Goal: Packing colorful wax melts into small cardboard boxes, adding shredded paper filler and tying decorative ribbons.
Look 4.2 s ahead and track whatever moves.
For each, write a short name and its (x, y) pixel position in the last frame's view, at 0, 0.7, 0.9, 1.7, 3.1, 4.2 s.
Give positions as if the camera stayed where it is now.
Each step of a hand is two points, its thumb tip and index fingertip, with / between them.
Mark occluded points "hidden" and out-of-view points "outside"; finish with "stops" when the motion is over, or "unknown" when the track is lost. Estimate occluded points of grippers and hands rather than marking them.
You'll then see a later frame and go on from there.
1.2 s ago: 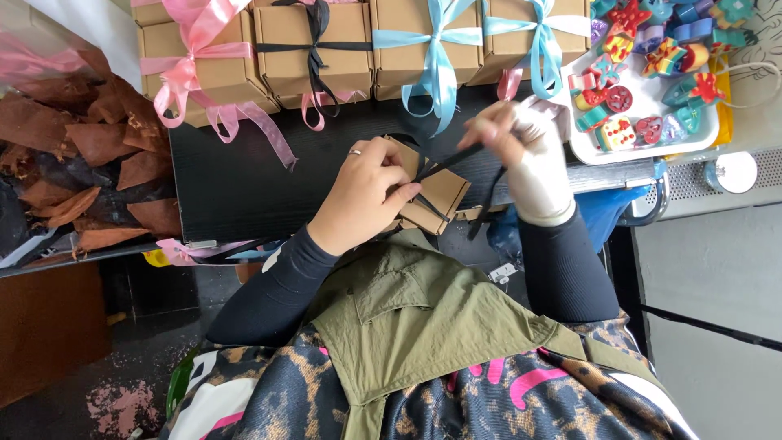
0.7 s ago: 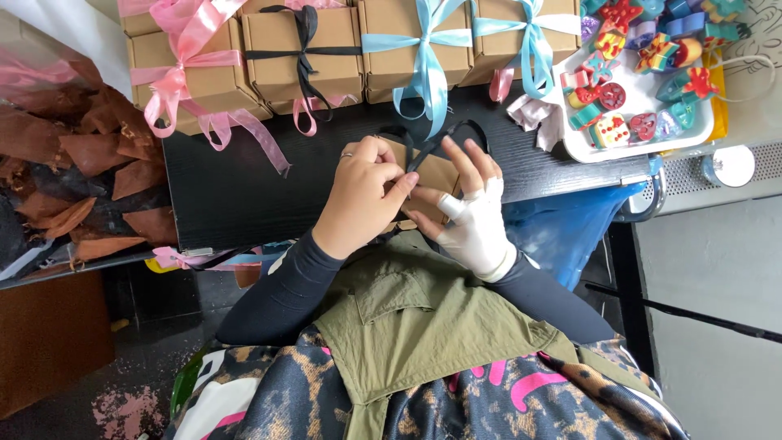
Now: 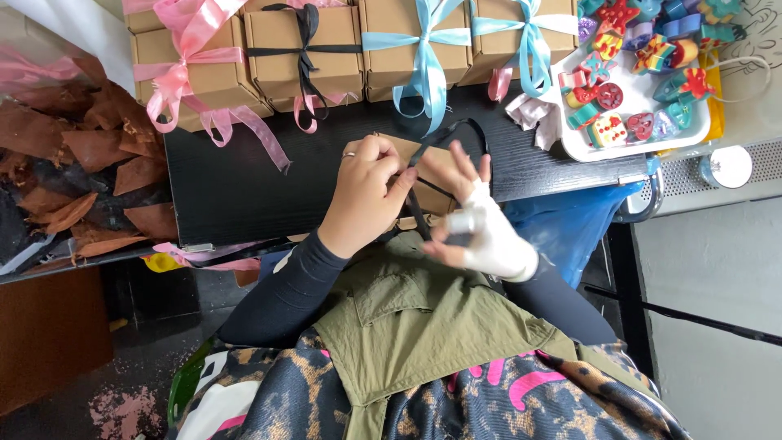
small brown cardboard box: (422, 181) (404, 193) (400, 192) (414, 189) (420, 190) (417, 184)
thin black ribbon: (415, 177) (404, 191) (399, 187) (406, 182) (412, 190) (405, 198)
left hand: (415, 173)/(399, 175) (394, 213)/(396, 159) (384, 188)/(351, 169) (368, 191)/(353, 200) (401, 189)/(387, 194) (405, 185)/(414, 176)
right hand: (429, 244)/(441, 239) (424, 225)/(437, 214) (422, 190)/(431, 162) (428, 173)/(446, 174) (432, 177)/(431, 171) (412, 233)/(420, 226)

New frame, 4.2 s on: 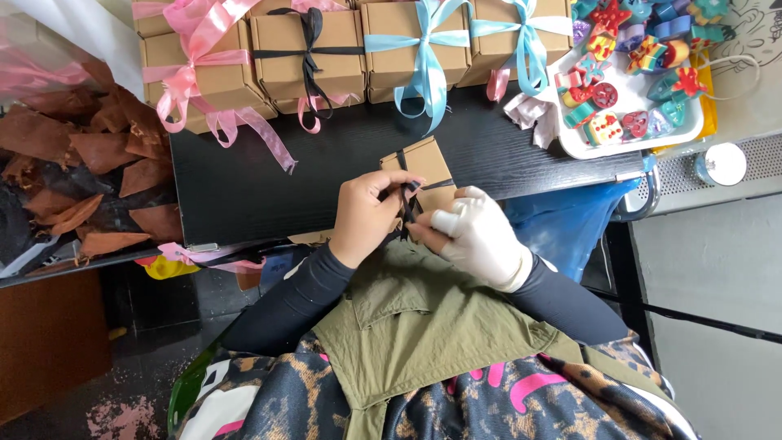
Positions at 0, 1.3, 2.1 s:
small brown cardboard box: (420, 186) (430, 197) (433, 195)
thin black ribbon: (408, 199) (422, 194) (424, 196)
left hand: (407, 187)/(417, 178) (389, 195)/(367, 173) (388, 210)/(387, 194)
right hand: (416, 234)/(424, 227) (446, 191)/(461, 189) (468, 176)/(473, 175)

